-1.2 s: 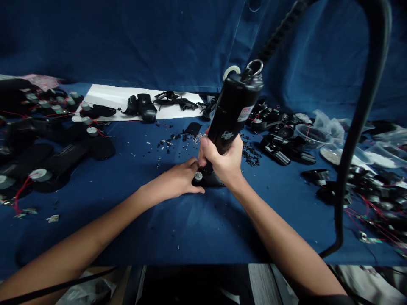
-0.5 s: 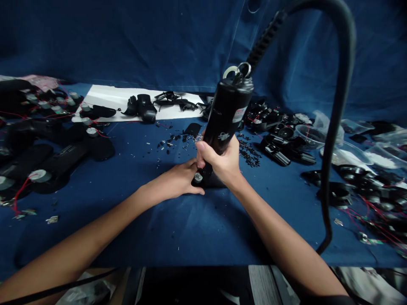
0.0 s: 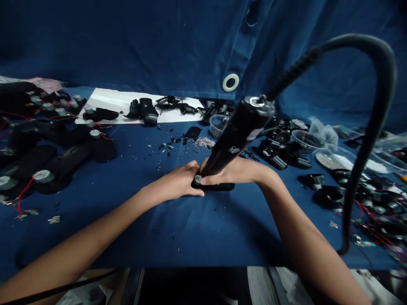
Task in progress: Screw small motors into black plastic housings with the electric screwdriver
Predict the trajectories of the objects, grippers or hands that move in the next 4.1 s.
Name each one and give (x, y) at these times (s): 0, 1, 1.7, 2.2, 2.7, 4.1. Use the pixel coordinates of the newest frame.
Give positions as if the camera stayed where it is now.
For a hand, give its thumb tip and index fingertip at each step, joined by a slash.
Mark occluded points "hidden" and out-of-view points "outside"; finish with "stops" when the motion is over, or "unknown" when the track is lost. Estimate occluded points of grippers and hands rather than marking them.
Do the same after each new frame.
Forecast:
black electric screwdriver: (237, 136) (279, 168) (249, 185) (241, 181) (245, 182) (245, 182)
black plastic housing with motor: (213, 183) (127, 164) (95, 165) stops
left hand: (204, 194)/(208, 173) (129, 178)/(116, 163) (104, 179)/(84, 163) (179, 192)/(181, 178) (206, 201)/(208, 189) (203, 201)/(206, 192)
right hand: (206, 182)/(206, 180) (242, 173)/(230, 178) (229, 187)/(235, 195) (250, 177)/(250, 187) (307, 179)/(321, 174) unknown

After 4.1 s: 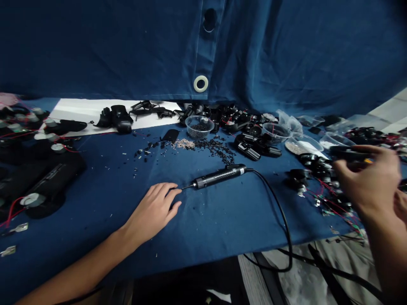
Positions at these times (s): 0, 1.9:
left hand: (179, 202)/(182, 193) (303, 176)/(298, 157)

